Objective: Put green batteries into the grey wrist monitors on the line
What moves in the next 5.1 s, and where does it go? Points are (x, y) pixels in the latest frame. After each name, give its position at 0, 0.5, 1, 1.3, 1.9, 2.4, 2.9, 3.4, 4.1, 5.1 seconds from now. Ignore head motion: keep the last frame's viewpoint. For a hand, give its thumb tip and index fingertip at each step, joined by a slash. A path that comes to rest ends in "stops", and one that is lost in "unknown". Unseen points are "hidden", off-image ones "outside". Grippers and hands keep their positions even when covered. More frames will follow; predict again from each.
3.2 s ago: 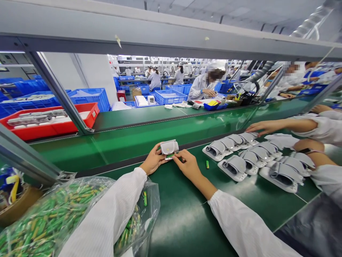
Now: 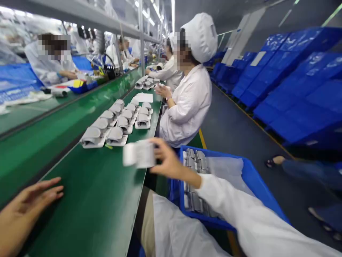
grey wrist monitor: (139, 154) (222, 179) hidden hidden hidden hidden hidden hidden hidden hidden
grey wrist monitor: (93, 137) (93, 137) (93, 137) (93, 137) (93, 137) (73, 167) outside outside outside (3, 238)
green battery: (109, 146) (109, 146) (109, 146) hidden hidden hidden (28, 220) (28, 232) (37, 228) (32, 234)
right hand: (145, 171)/(144, 146) (229, 183)/(224, 174) unknown

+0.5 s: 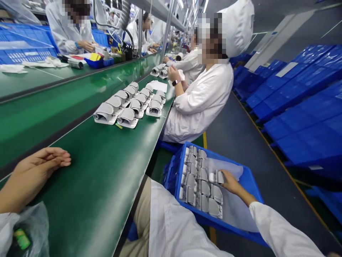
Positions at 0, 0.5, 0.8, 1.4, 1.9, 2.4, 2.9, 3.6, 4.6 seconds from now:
grey wrist monitor: (105, 114) (105, 114) (105, 114) (105, 114) (78, 139) outside outside (6, 190) (10, 191)
green battery: (119, 126) (119, 126) hidden hidden hidden (33, 179) (33, 190) (41, 189) (36, 193)
left hand: (67, 155)/(63, 153) (42, 166)/(44, 158) (30, 174)/(36, 166) (88, 136)/(68, 125) (84, 145)/(72, 139) (7, 202)/outside (18, 197)/outside (24, 193)/(1, 192) (20, 195)/(6, 183)

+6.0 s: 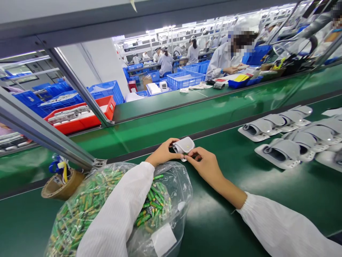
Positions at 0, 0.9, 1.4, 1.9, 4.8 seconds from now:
grey wrist monitor: (184, 146) (187, 145) (189, 143) (195, 149) hidden
green battery: (185, 156) (193, 153) hidden hidden hidden
left hand: (184, 158)/(181, 141) (185, 149)/(183, 141) (187, 153)/(184, 138) (185, 145)/(189, 140) unknown
right hand: (186, 155)/(189, 157) (184, 155)/(193, 149) (192, 151)/(191, 144) (201, 151)/(183, 155) unknown

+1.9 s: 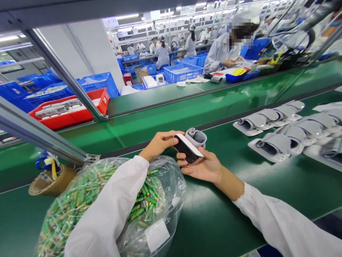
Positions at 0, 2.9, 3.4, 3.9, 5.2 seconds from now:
grey wrist monitor: (252, 123) (252, 123) (252, 123) (252, 123) (224, 111)

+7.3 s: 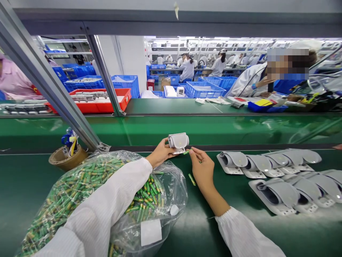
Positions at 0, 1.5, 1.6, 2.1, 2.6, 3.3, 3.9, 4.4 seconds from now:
grey wrist monitor: (178, 142) (180, 148) (181, 148) (171, 141) (175, 143) (185, 147) (186, 148) (184, 147)
green battery: (186, 151) (178, 157) (178, 157) (173, 149) (176, 151) hidden hidden hidden
green battery: hidden hidden hidden (194, 157) (188, 154) (183, 153) stops
left hand: (178, 150)/(173, 139) (177, 155)/(176, 143) (177, 155)/(176, 143) (175, 147)/(169, 139) (176, 150)/(170, 141) (181, 154)/(178, 143) (185, 153)/(179, 144) (182, 152)/(177, 141)
right hand: (190, 150)/(190, 148) (184, 154)/(184, 158) (183, 156)/(183, 161) (189, 157)/(186, 150) (186, 152)/(189, 149) (185, 152)/(188, 151) (185, 153)/(190, 154) (201, 146)/(193, 146)

